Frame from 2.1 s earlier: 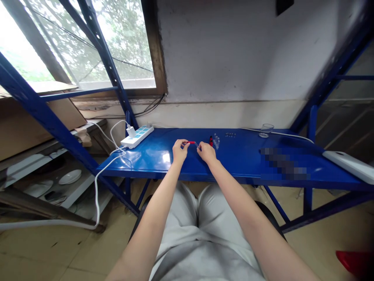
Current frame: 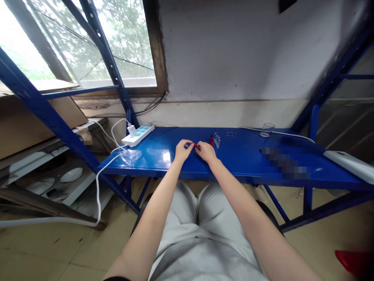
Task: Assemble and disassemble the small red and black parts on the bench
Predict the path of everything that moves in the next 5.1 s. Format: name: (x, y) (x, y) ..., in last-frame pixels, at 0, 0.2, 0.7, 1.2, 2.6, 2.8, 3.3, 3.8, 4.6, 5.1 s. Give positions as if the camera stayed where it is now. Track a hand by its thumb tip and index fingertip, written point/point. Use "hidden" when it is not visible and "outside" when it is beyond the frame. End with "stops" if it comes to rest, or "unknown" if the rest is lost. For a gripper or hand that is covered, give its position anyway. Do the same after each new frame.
red sleeve part: (194, 145) (194, 145) (191, 144) (189, 143) (173, 140) stops
clear plastic tube: (196, 146) (196, 146) (195, 146) (194, 145) (173, 144) stops
left hand: (193, 145)/(192, 144) (192, 144)/(192, 143) (194, 146)/(193, 146) (193, 145)/(192, 146) (174, 146)/(173, 147) (174, 145)/(173, 146) (171, 142)/(170, 142) (204, 148)/(207, 146) (210, 146)/(210, 146) (205, 145)/(205, 144)
right hand: (197, 149)/(197, 148) (197, 148)/(197, 149) (195, 147)/(196, 148) (195, 148)/(194, 147) (195, 148)/(194, 148) (195, 148)/(194, 148) (197, 145)/(195, 144) (226, 139)/(226, 139) (220, 147)/(221, 146) (217, 148)/(219, 148)

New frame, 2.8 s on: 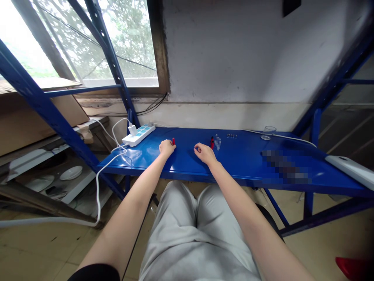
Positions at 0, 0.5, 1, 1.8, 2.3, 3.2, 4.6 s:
left hand: (175, 146)/(173, 147) (171, 142)/(170, 143) (205, 150)/(207, 148) (211, 148)/(210, 148) (206, 146)/(206, 145) (205, 147)/(206, 146) (210, 150)/(212, 145)
right hand: (196, 150)/(195, 149) (197, 146)/(196, 145) (227, 141)/(227, 141) (221, 149)/(222, 148) (218, 150)/(219, 150) (216, 150)/(217, 152) (214, 150)/(214, 151)

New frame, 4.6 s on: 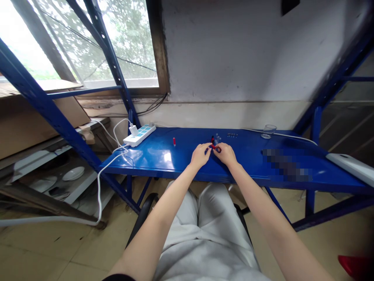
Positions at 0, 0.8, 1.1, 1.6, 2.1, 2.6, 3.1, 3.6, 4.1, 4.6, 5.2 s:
red sleeve part: (213, 147) (208, 146) (187, 135) (180, 142) stops
black sleeve part: hidden hidden hidden hidden hidden hidden hidden hidden (213, 143) (205, 145) (201, 144)
clear plastic tube: (215, 148) (211, 148) (187, 137) (180, 145) stops
left hand: (210, 149)/(213, 144) (207, 144)/(208, 144) (188, 132)/(189, 131) (180, 138)/(180, 138) (179, 139)/(179, 138) (177, 139)/(178, 139) (180, 138)/(179, 136) (207, 145)/(211, 135) (211, 146)/(214, 139) (203, 146)/(204, 145) (199, 145)/(199, 144)

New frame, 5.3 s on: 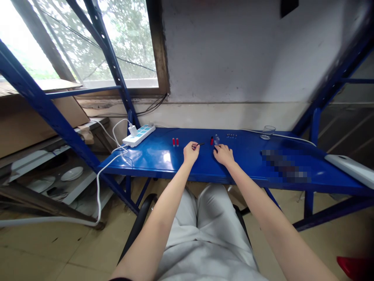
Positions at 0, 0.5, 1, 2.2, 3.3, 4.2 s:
black sleeve part: (200, 144) (200, 145) (199, 145) (204, 146) (206, 148) (183, 140)
clear plastic tube: (216, 144) (208, 145) (207, 146) (207, 146) (208, 148) (183, 143)
left hand: (199, 146)/(198, 145) (198, 146)/(198, 144) (196, 146)/(197, 145) (202, 146)/(202, 144) (205, 149)/(205, 147) (181, 138)/(184, 138)
right hand: (215, 149)/(214, 146) (211, 150)/(210, 152) (211, 152)/(209, 154) (210, 151)/(206, 151) (209, 155)/(207, 156) (209, 154)/(207, 155)

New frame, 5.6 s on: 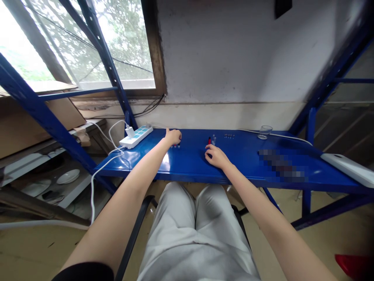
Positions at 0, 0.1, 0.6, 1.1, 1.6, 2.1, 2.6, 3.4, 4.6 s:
red sleeve part: (209, 142) (209, 142) (209, 142) (207, 143) (205, 144) (202, 144) (198, 144) (199, 146) (207, 147)
clear plastic tube: hidden hidden hidden hidden hidden (213, 142) (212, 143) (206, 146) (210, 147)
left hand: (178, 141)/(181, 140) (179, 141)/(180, 140) (196, 137)/(199, 134) (206, 147)/(211, 137) (208, 144)/(210, 143) (201, 146)/(200, 145) (197, 146)/(196, 145) (196, 146)/(195, 145) (206, 149)/(205, 147)
right hand: (206, 154)/(205, 156) (206, 154)/(205, 156) (207, 153)/(207, 155) (214, 150)/(214, 152) (211, 150)/(212, 146) (209, 148)/(211, 144) (209, 149)/(210, 145) (212, 145)/(211, 146) (212, 145)/(209, 144)

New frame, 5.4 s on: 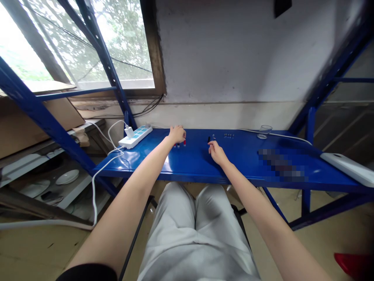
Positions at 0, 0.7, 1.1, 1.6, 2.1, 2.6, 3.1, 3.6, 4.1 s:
black sleeve part: (209, 139) (209, 139) (209, 139) (209, 139) (209, 139) (206, 141) (204, 143) (201, 145) (201, 145)
left hand: (184, 139)/(185, 139) (182, 139)/(182, 140) (181, 139)/(182, 140) (182, 140)/(182, 140) (186, 138)/(187, 133) (207, 145)/(210, 135) (208, 141)/(209, 139) (200, 146)/(199, 144) (198, 147)/(198, 145)
right hand: (211, 145)/(207, 144) (210, 146)/(207, 145) (210, 146)/(207, 145) (210, 147)/(207, 145) (215, 144)/(213, 143) (224, 142)/(223, 142) (218, 146)/(217, 143) (208, 146)/(210, 143) (209, 145)/(208, 142)

